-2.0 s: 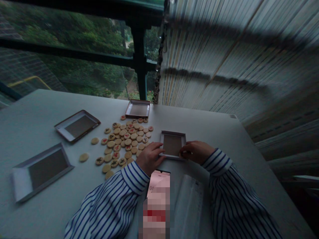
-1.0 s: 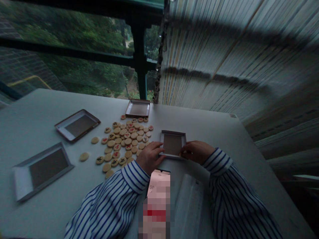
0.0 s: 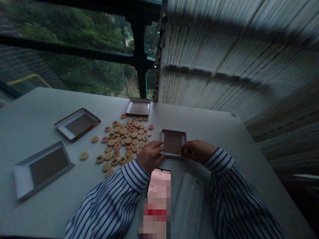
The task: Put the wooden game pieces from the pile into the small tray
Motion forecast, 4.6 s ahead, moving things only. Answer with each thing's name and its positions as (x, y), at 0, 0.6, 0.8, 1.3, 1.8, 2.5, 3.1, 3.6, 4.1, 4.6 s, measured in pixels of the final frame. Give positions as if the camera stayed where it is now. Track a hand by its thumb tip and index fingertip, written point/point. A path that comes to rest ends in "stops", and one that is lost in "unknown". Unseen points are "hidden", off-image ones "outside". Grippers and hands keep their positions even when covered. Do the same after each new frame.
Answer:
left hand: (165, 154)/(166, 150) (165, 154)/(166, 150) (165, 154)/(166, 150) (165, 154)/(167, 150) (161, 149)/(162, 143) (131, 144)/(132, 138) (112, 153)/(112, 146) (113, 161)/(114, 154) (114, 163)/(113, 157) (116, 163)/(114, 157)
right hand: (185, 154)/(181, 154) (185, 155)/(181, 154) (185, 154)/(182, 154) (186, 152)/(183, 150) (187, 145)/(184, 143) (183, 144)/(179, 141) (173, 148)/(169, 145) (153, 153)/(150, 150) (128, 159)/(128, 155) (126, 160)/(124, 155)

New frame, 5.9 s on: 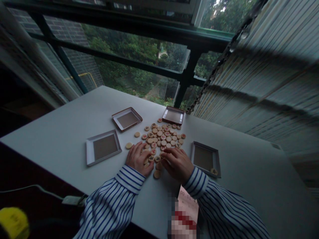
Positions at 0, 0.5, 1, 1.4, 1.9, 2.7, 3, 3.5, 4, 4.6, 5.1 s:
round wooden game piece: (151, 159) (151, 158) (152, 156) (154, 156) (161, 156) (182, 156) (188, 155) (196, 156) (203, 155) (203, 162) (204, 165)
left hand: (152, 161)/(151, 154) (152, 160)/(151, 155) (153, 159)/(151, 155) (154, 159)/(154, 154) (161, 159)/(161, 153) (181, 160)/(183, 154) (187, 160)/(189, 154) (195, 159)/(197, 154) (201, 158)/(203, 153) (201, 166)/(204, 160) (203, 169)/(204, 163)
right hand: (164, 161)/(161, 155) (165, 160)/(162, 155) (167, 157)/(164, 152) (175, 156)/(171, 150) (187, 154)/(183, 149) (207, 156)/(201, 150) (212, 158)/(206, 153) (216, 161)/(212, 157) (220, 162)/(215, 159) (210, 167)/(207, 163) (207, 167)/(204, 164)

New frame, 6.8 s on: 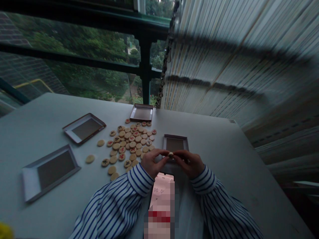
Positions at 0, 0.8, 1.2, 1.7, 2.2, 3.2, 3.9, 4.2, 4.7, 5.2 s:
round wooden game piece: (171, 155) (171, 155) (170, 156) (170, 156) (170, 155) (172, 155) (180, 149) (182, 147) (181, 147) (180, 151)
right hand: (175, 157)/(173, 155) (175, 158)/(173, 155) (174, 158)/(172, 155) (174, 160)/(171, 157) (174, 160)/(171, 155) (175, 161)/(173, 153) (183, 155)/(180, 149) (185, 153)/(181, 147) (183, 151)/(181, 148) (181, 155)/(180, 153)

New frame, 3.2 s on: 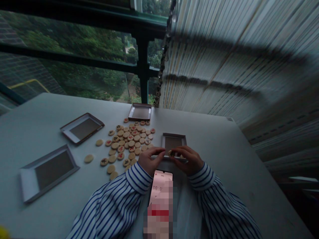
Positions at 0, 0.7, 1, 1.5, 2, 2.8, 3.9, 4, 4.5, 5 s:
round wooden game piece: (170, 153) (178, 147) (180, 145) (179, 145) (178, 149) (176, 153) stops
right hand: (174, 158)/(171, 151) (182, 152)/(178, 147) (183, 151)/(179, 145) (181, 149)/(179, 146) (180, 153)/(178, 152) (177, 155)/(177, 155) (178, 153)/(174, 153) (179, 154)/(174, 153) (179, 155)/(175, 156) (178, 155)/(175, 157)

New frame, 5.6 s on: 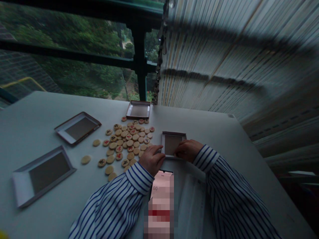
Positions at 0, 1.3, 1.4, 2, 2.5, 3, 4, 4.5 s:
left hand: (163, 156)/(165, 156) (164, 155)/(165, 151) (163, 155)/(165, 150) (151, 144)/(153, 139) (128, 143)/(130, 139) (118, 156)/(118, 151) (122, 165)/(124, 158) (125, 164)/(126, 158)
right hand: (179, 154)/(175, 156) (185, 145)/(181, 145) (185, 144)/(181, 143) (187, 142)/(181, 140) (189, 136)/(185, 134) (183, 140)/(179, 138) (139, 163)/(135, 160) (140, 163)/(135, 160)

